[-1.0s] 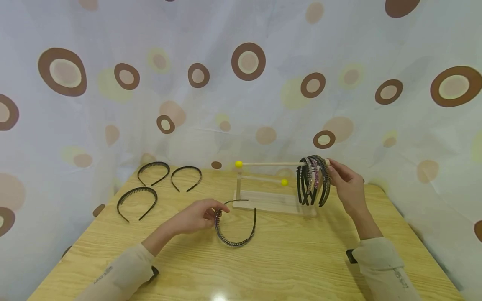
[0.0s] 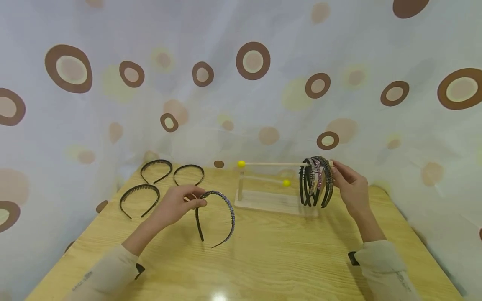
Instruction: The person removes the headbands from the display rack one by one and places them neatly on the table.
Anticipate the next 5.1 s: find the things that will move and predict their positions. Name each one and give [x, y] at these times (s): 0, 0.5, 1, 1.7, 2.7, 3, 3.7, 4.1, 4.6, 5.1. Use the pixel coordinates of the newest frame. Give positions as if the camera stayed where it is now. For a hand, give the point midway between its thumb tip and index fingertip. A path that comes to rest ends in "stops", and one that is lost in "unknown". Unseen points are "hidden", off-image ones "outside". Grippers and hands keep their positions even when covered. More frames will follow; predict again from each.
black headband with blue beads: [215, 215] [192, 203] [178, 203] stops
black headband with silver beads: [310, 180] [310, 180] [310, 180] [310, 180] [310, 180] [310, 180] [310, 179] [308, 179] [302, 177] [302, 169]
left hand: [214, 197] [189, 190] [174, 190] [175, 191] [231, 187] [262, 189] [313, 179] [315, 183] [313, 183] [312, 179]

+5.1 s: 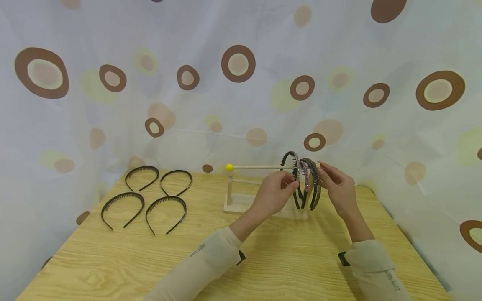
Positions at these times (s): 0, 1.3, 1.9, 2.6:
black headband with silver beads: [291, 171] [252, 139] [218, 132] hidden
left hand: [300, 181] [259, 146] [222, 141] unknown

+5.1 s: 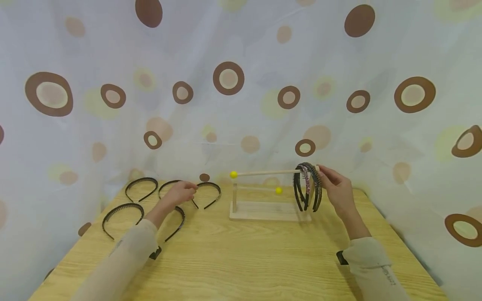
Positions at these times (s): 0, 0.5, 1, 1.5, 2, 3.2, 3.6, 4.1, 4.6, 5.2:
black headband with pink beads: [304, 186] [304, 186] [304, 186] [304, 183] [302, 183] [293, 183] [269, 181] [269, 168] [266, 151] [236, 145]
left hand: [204, 187] [242, 195] [288, 197] [312, 199] [311, 203] [286, 193] [291, 192] [283, 184] [273, 171] [237, 167]

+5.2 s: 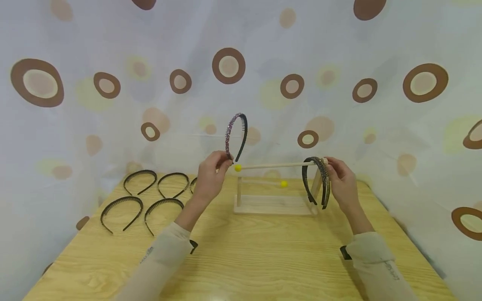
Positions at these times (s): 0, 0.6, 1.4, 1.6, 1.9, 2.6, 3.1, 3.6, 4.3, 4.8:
black headband with pink beads: [236, 137] [212, 184] [202, 204] [199, 207] [200, 210] [204, 208] stops
left hand: [239, 160] [209, 199] [195, 204] [192, 206] [193, 208] [196, 206] [213, 199] [265, 198] [324, 179] [330, 183]

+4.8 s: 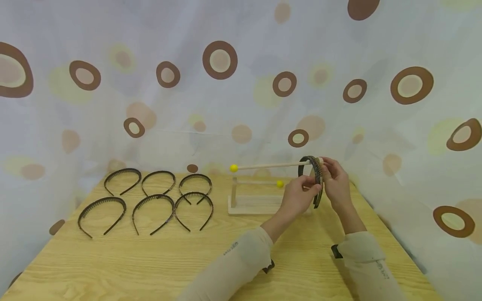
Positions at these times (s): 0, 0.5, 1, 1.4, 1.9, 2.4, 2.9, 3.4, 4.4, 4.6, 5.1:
black headband with dark beads: [309, 178] [306, 176] [300, 175] [301, 165] [297, 151] [278, 144] [263, 148] [235, 146] [232, 186] [231, 188] [235, 191]
black headband with bronze beads: [316, 181] [316, 181] [312, 181] [315, 181] [296, 183] [276, 192] [262, 188] [273, 192] [290, 192] stops
wooden display rack with yellow knobs: [275, 187] [275, 188] [275, 188] [275, 188] [274, 187] [277, 187] [282, 189] [295, 195] [314, 198] stops
left hand: [322, 183] [319, 181] [315, 181] [314, 176] [305, 164] [278, 156] [251, 152] [226, 150] [222, 180] [222, 186] [238, 181]
right hand: [323, 161] [323, 161] [323, 161] [323, 161] [323, 161] [324, 161] [332, 164] [347, 169] [370, 175] stops

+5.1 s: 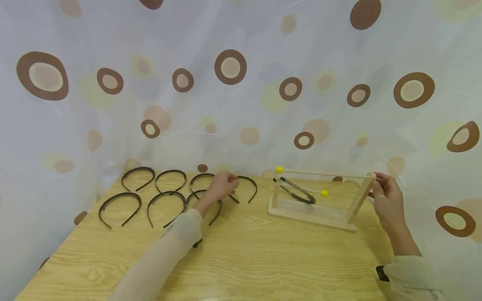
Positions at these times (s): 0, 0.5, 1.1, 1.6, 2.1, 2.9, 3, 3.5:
black headband with bronze beads: [295, 191] [295, 191] [297, 191] [299, 192] [311, 198] [330, 223] [329, 226] hidden
left hand: [245, 180] [299, 195] [307, 189] [309, 189] [309, 189] [317, 196] [311, 199] unknown

